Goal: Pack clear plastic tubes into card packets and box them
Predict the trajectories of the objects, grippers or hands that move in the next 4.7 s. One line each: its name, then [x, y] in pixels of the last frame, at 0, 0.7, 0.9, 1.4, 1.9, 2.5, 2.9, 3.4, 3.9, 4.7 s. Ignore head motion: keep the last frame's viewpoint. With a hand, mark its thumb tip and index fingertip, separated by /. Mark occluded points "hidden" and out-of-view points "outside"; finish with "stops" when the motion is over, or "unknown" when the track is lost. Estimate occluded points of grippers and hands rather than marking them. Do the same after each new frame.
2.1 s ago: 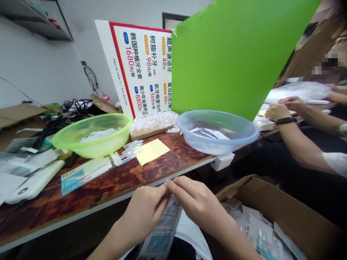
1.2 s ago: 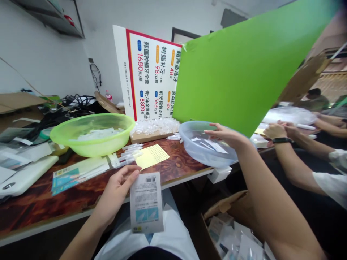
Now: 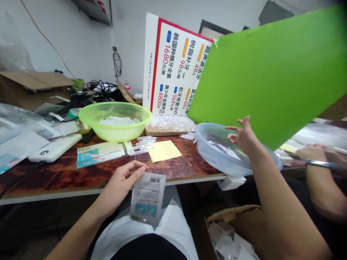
card packet in clear sleeve: [147, 198] [151, 197] [162, 204] [165, 230] [162, 236] [161, 236] [159, 236] [160, 236] [161, 231] [160, 215]
left hand: [148, 165]/[148, 169] [149, 164]/[149, 167] [158, 168]/[157, 173] [163, 188]/[162, 190] [150, 194]/[148, 205] [140, 199]/[144, 214] [138, 199]/[141, 214] [152, 206]/[139, 215] [150, 203]/[137, 216] [142, 202]/[135, 194]
right hand: [244, 117]/[229, 120] [207, 144]/[205, 143] [184, 175]/[177, 165] [172, 195]/[168, 191] [177, 202]/[173, 208] [175, 206]/[179, 215] [174, 206]/[179, 215] [172, 205]/[179, 214] [160, 202]/[170, 179] [173, 199]/[179, 210]

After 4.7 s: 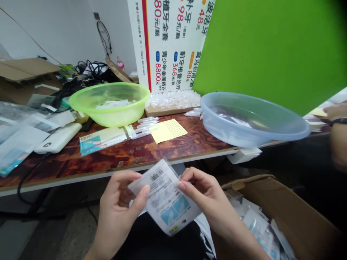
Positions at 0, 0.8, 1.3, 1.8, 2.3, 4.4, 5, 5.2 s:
card packet in clear sleeve: [164, 197] [169, 203] [168, 201] [186, 177] [174, 195] hidden hidden hidden
card packet in clear sleeve: [21, 149] [21, 149] [21, 149] [21, 149] [21, 149] [36, 138] [169, 188] [176, 192]
white adhesive backing strip: hidden hidden hidden hidden hidden outside [187, 159] [188, 159]
left hand: [145, 186]/[136, 179] [170, 163]/[171, 181] [171, 167]/[166, 170] [121, 142]/[127, 151] [169, 179]/[175, 177] [7, 146]/[22, 134] [177, 182]/[176, 155] [183, 188]/[183, 159]
right hand: [177, 182]/[185, 191] [175, 183]/[185, 196] [178, 184]/[190, 195] [203, 167]/[208, 179] [190, 181]/[179, 173] [192, 185]/[192, 167] [187, 174]/[180, 170] [191, 173]/[183, 161]

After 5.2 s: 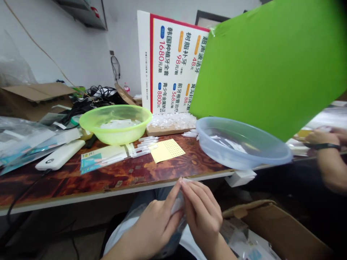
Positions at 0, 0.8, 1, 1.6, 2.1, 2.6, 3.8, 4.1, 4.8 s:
card packet in clear sleeve: [175, 215] [154, 199] [150, 190] [162, 193] [178, 230] [167, 244] [167, 251] [167, 250] [163, 235]
white adhesive backing strip: [186, 181] [230, 129] hidden hidden hidden hidden hidden hidden hidden
left hand: [181, 212]/[181, 180] [144, 171]/[135, 154] [140, 170]/[136, 158] [156, 169]/[152, 162] [169, 190]/[172, 192] [157, 199]/[162, 193] [148, 206]/[151, 223] [148, 208]/[151, 221] [147, 204]/[135, 215]
right hand: [189, 195]/[181, 182] [235, 121]/[232, 125] [238, 120]/[230, 124] [256, 115]/[244, 115] [184, 194]/[178, 188] [180, 204]/[173, 200] [184, 214]/[186, 227] [185, 211]/[186, 225] [179, 207]/[182, 223]

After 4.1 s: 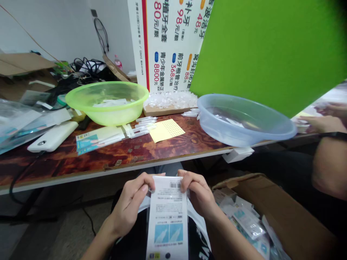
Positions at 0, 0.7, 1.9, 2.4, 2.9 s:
card packet in clear sleeve: [168, 217] [163, 206] [171, 197] [179, 179] [172, 205]
left hand: [147, 183]/[151, 194] [146, 180]/[135, 190] [177, 178]/[169, 185] [169, 186]/[168, 181] [177, 188]/[172, 192]
right hand: [184, 184]/[185, 196] [179, 181]/[182, 195] [181, 184]/[182, 197] [193, 162]/[196, 176] [181, 185]/[163, 173]

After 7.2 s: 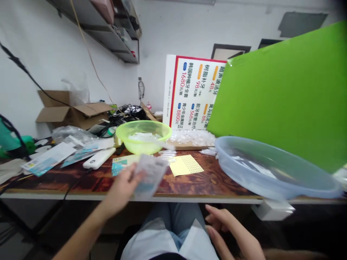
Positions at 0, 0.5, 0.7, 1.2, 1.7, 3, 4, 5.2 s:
card packet in clear sleeve: [149, 176] [194, 219] [190, 217] [184, 223] [177, 221] [168, 194] [187, 234] [183, 242]
white adhesive backing strip: [167, 147] [208, 183] [198, 182] [197, 186] [194, 181] hidden hidden hidden
left hand: [141, 168]/[143, 164] [192, 218]/[199, 187] [189, 219]/[193, 185] [185, 221]/[196, 188] [180, 197]/[178, 176] [166, 176]/[160, 165] [178, 195]/[177, 195] [180, 198]/[178, 200]
right hand: [210, 226]/[203, 210] [209, 195]/[201, 184] [205, 191]/[198, 180] [201, 191]/[195, 186] [223, 172]/[220, 174] unknown

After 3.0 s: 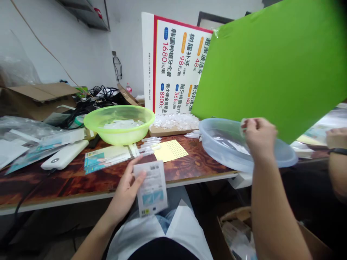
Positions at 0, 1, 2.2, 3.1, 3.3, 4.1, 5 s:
card packet in clear sleeve: [150, 188] [170, 229] [166, 237] [165, 246] [165, 243] [164, 243] [163, 229]
left hand: [146, 169]/[141, 156] [160, 189]/[160, 187] [163, 192]/[161, 192] [146, 201]/[151, 201] [144, 202]/[150, 209] [144, 200]/[148, 210] [156, 202]/[152, 195]

